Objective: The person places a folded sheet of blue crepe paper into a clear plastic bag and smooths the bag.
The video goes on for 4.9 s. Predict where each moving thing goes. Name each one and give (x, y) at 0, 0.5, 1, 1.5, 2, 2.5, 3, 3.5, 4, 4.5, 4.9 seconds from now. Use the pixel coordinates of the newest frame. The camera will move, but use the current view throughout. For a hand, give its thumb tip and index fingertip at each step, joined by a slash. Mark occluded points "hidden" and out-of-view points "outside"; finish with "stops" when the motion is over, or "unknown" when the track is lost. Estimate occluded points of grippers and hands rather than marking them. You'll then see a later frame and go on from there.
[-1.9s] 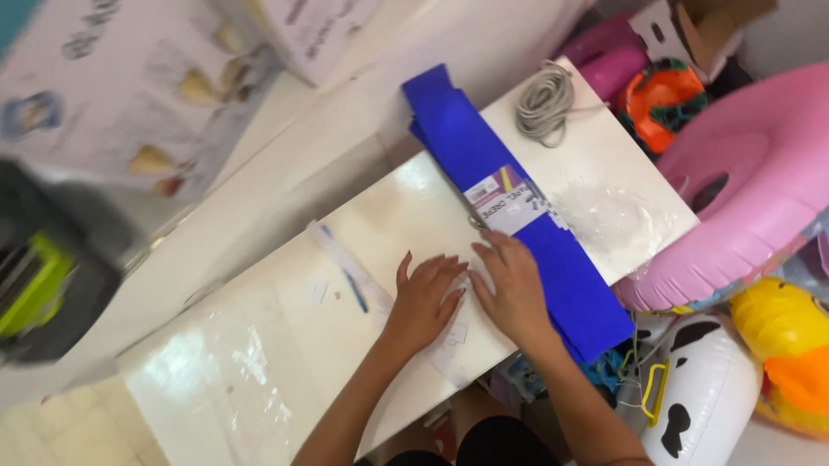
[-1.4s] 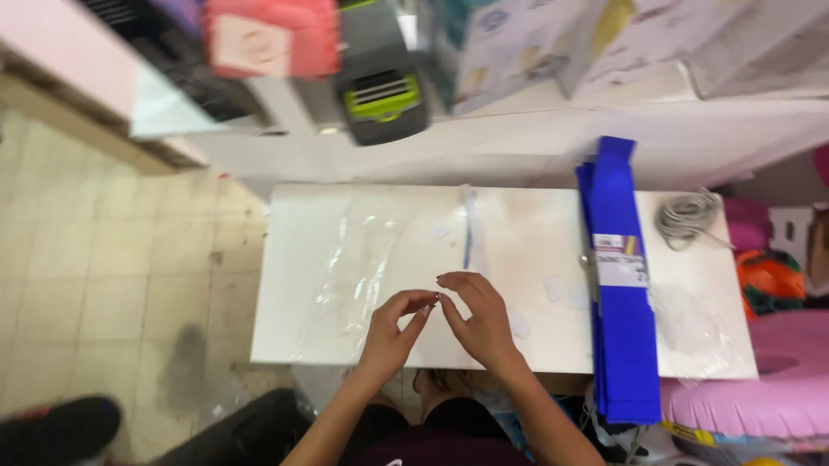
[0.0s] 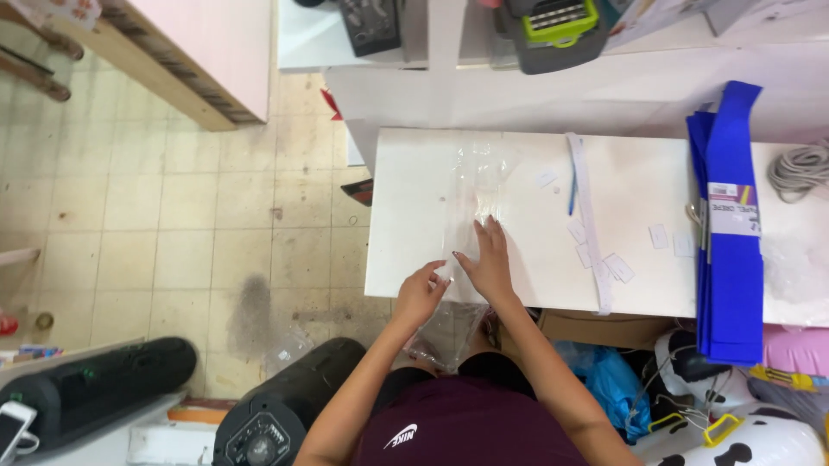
clear plastic bag: (471, 243) (496, 220) (551, 202) (667, 227) (668, 262) (675, 247) (656, 234) (636, 228) (534, 231) (494, 230) (488, 236)
left hand: (448, 284)/(446, 264) (506, 293)/(514, 270) (557, 227)/(552, 149) (606, 283)/(641, 217) (657, 301)/(691, 263) (662, 282)/(680, 240) (808, 315)/outside outside (747, 254)/(785, 220) (669, 236)/(674, 208) (729, 213)/(725, 193)
right hand: (456, 254)/(476, 224) (534, 237)/(533, 215) (581, 276)/(588, 244) (734, 285)/(752, 245) outside outside outside/(825, 315) outside (725, 246)/(733, 226) (692, 217)/(726, 196) (762, 212)/(782, 202)

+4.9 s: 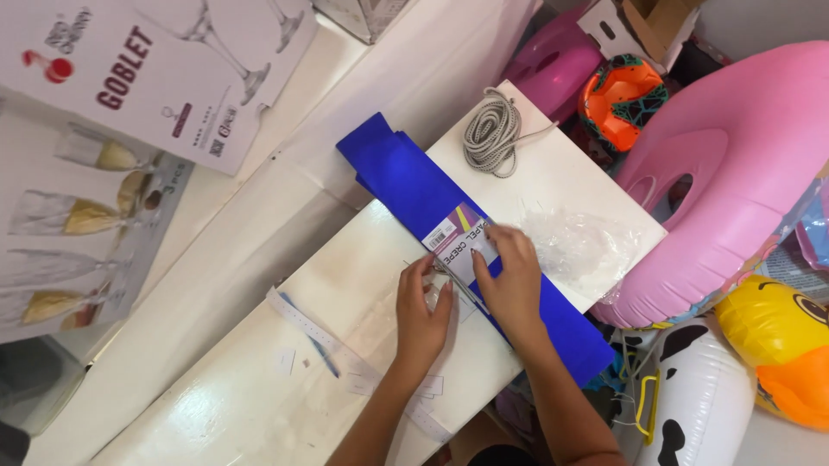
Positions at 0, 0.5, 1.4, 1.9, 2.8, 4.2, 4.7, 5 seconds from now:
clear plastic bag: (330, 401) (330, 401) (330, 401) (330, 401) (330, 401) (330, 401) (311, 405) (269, 407)
folded blue crepe paper with label: (462, 243) (464, 247) (486, 333) (492, 454) outside (481, 419) (491, 404) (495, 407)
left hand: (449, 284)/(434, 255) (452, 262)/(429, 252) (473, 343)/(447, 298) outside/(403, 408) outside (419, 366)/(378, 300) (363, 351)/(360, 324) outside/(217, 458)
right hand: (477, 253)/(482, 232) (474, 253)/(484, 224) (490, 348)/(477, 314) outside outside (469, 400)/(454, 396) (473, 395)/(465, 397) (483, 428)/(474, 431)

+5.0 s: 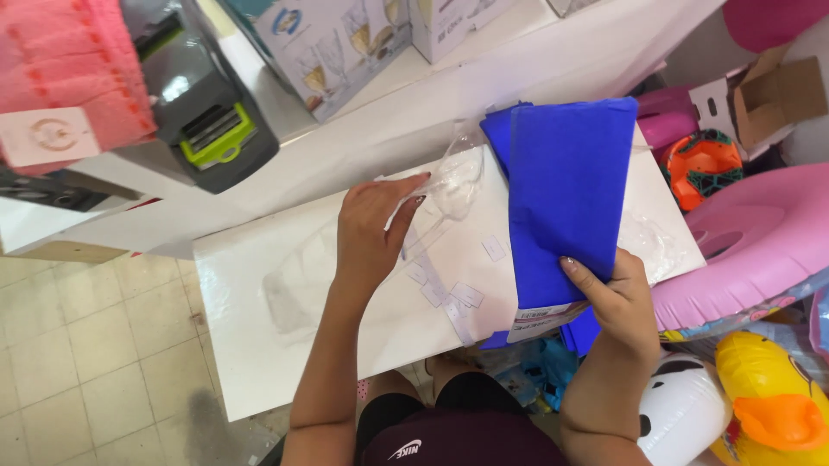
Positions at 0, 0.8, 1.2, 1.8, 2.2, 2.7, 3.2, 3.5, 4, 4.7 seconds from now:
clear plastic bag: (369, 239) (268, 293) (244, 322) (247, 327) (246, 337) (235, 352) (236, 354) (241, 349) (243, 352) (280, 370)
folded blue crepe paper with label: (560, 278) (551, 393) (533, 415) (414, 398) (430, 391) (403, 423) (431, 404) (472, 395) (462, 379) (480, 342)
left hand: (416, 199)/(425, 181) (304, 294)/(311, 276) (280, 314)/(292, 296) (265, 329)/(272, 303) (263, 343)/(270, 317) (245, 361)/(255, 334) (254, 370)/(272, 337) (266, 358)/(287, 333) (306, 355)/(321, 334) (352, 403)/(345, 370)
right hand: (570, 257)/(561, 260) (507, 348)/(481, 330) (474, 381)/(471, 377) (355, 394)/(369, 369) (385, 378)/(337, 304) (373, 418)/(294, 355) (410, 402)/(331, 333) (436, 399)/(362, 364) (404, 370)/(350, 340) (413, 316)/(446, 311)

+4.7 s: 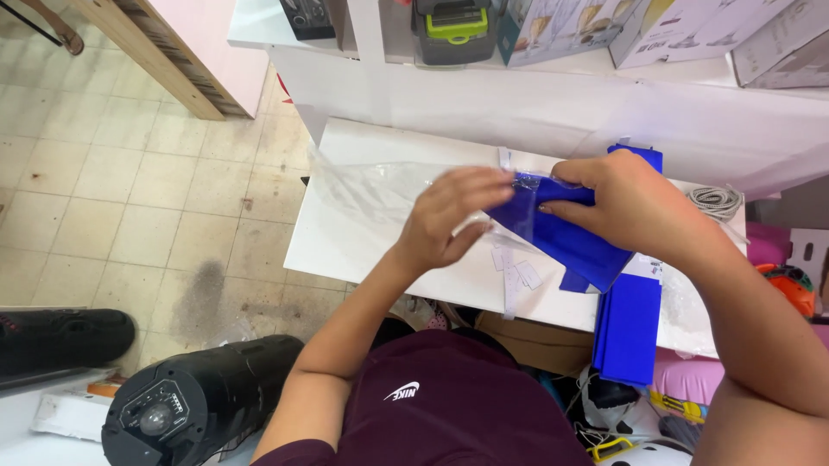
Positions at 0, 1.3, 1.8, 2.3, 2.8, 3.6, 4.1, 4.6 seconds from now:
clear plastic bag: (421, 197) (428, 216) (412, 227) (393, 229) (410, 236) (405, 228) (411, 236) (420, 231)
folded blue crepe paper with label: (596, 246) (577, 222) (556, 225) (509, 230) (478, 241) (439, 232) (428, 236) (427, 233)
left hand: (496, 224)/(511, 193) (504, 209)/(508, 197) (488, 214)/(488, 218) (486, 213)/(483, 222) (490, 227)/(500, 221) (474, 227)/(486, 214) (463, 223)/(475, 201) (463, 222)/(476, 199)
right hand: (549, 206)/(583, 210) (586, 197)/(607, 216) (595, 221)/(604, 214) (584, 243)/(609, 208) (551, 238)/(579, 226) (549, 211)/(558, 210) (532, 207)/(569, 203) (498, 214)/(522, 225)

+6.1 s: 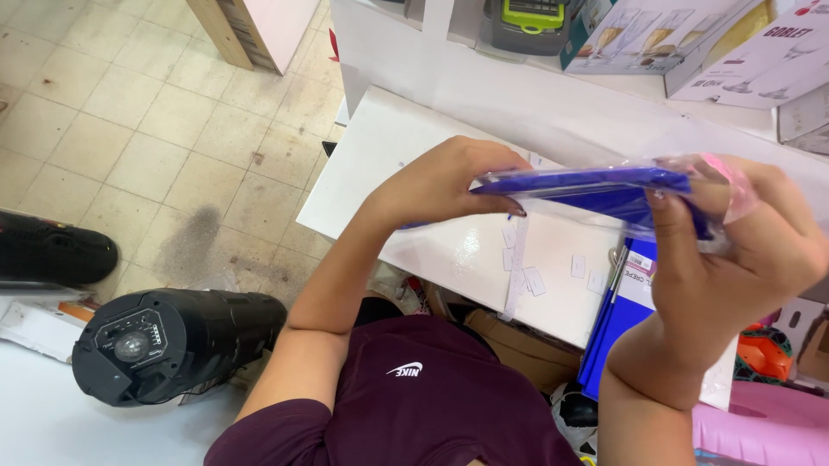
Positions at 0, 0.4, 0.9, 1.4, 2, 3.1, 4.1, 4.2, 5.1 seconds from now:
clear plastic bag: (531, 194) (546, 215) (563, 232) (546, 221) (540, 216) (547, 199) (560, 194) (563, 193) (552, 212)
folded blue crepe paper with label: (525, 189) (526, 218) (536, 239) (513, 239) (501, 230) (508, 208) (528, 204) (530, 203) (529, 230)
left hand: (523, 216)/(531, 193) (491, 238)/(504, 226) (509, 234)/(510, 237) (510, 232)/(466, 201) (508, 208)/(521, 202) (507, 190)/(520, 180) (507, 186)/(519, 185) (507, 180)/(521, 179) (519, 213)/(529, 173)
right hand: (656, 174)/(672, 170) (718, 188)/(747, 201) (696, 211)/(726, 208) (740, 184)/(749, 187) (778, 201)/(783, 192) (771, 186)/(765, 194) (746, 226)/(748, 197) (674, 212)/(721, 201) (642, 169)/(667, 168)

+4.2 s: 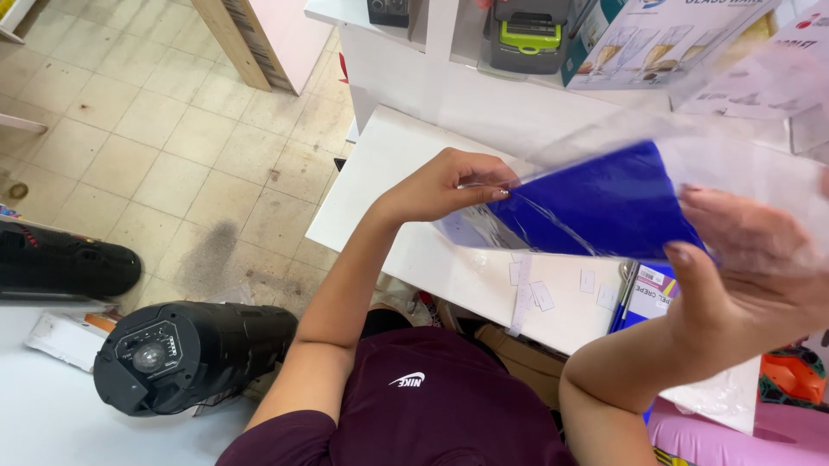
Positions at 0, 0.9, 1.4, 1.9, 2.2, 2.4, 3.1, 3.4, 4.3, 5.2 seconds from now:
clear plastic bag: (557, 207) (522, 223) (481, 191) (438, 187) (438, 202) (431, 213) (437, 225) stops
folded blue crepe paper with label: (525, 217) (500, 240) (448, 202) (419, 176) (428, 188) (426, 205) (433, 217) stops
folded blue crepe paper with label: (652, 293) (652, 293) (652, 293) (652, 293) (652, 293) (652, 293) (652, 293) (656, 292) (633, 279) (598, 254)
left hand: (506, 195)/(520, 193) (515, 227)/(525, 187) (484, 183)/(488, 169) (472, 174)/(486, 166) (516, 191)/(536, 164) (516, 233)/(538, 209) (626, 286)/(647, 267) (643, 296)/(649, 267) (640, 261)/(642, 263) (615, 205)/(633, 185)
right hand: (671, 226)/(720, 214) (636, 183)/(661, 182) (649, 137)/(702, 110) (561, 212)/(595, 190) (564, 238)/(585, 226) (565, 252)/(584, 242) (668, 289)/(684, 285) (673, 287)/(706, 287) (680, 271)/(696, 257) (646, 248)/(648, 236)

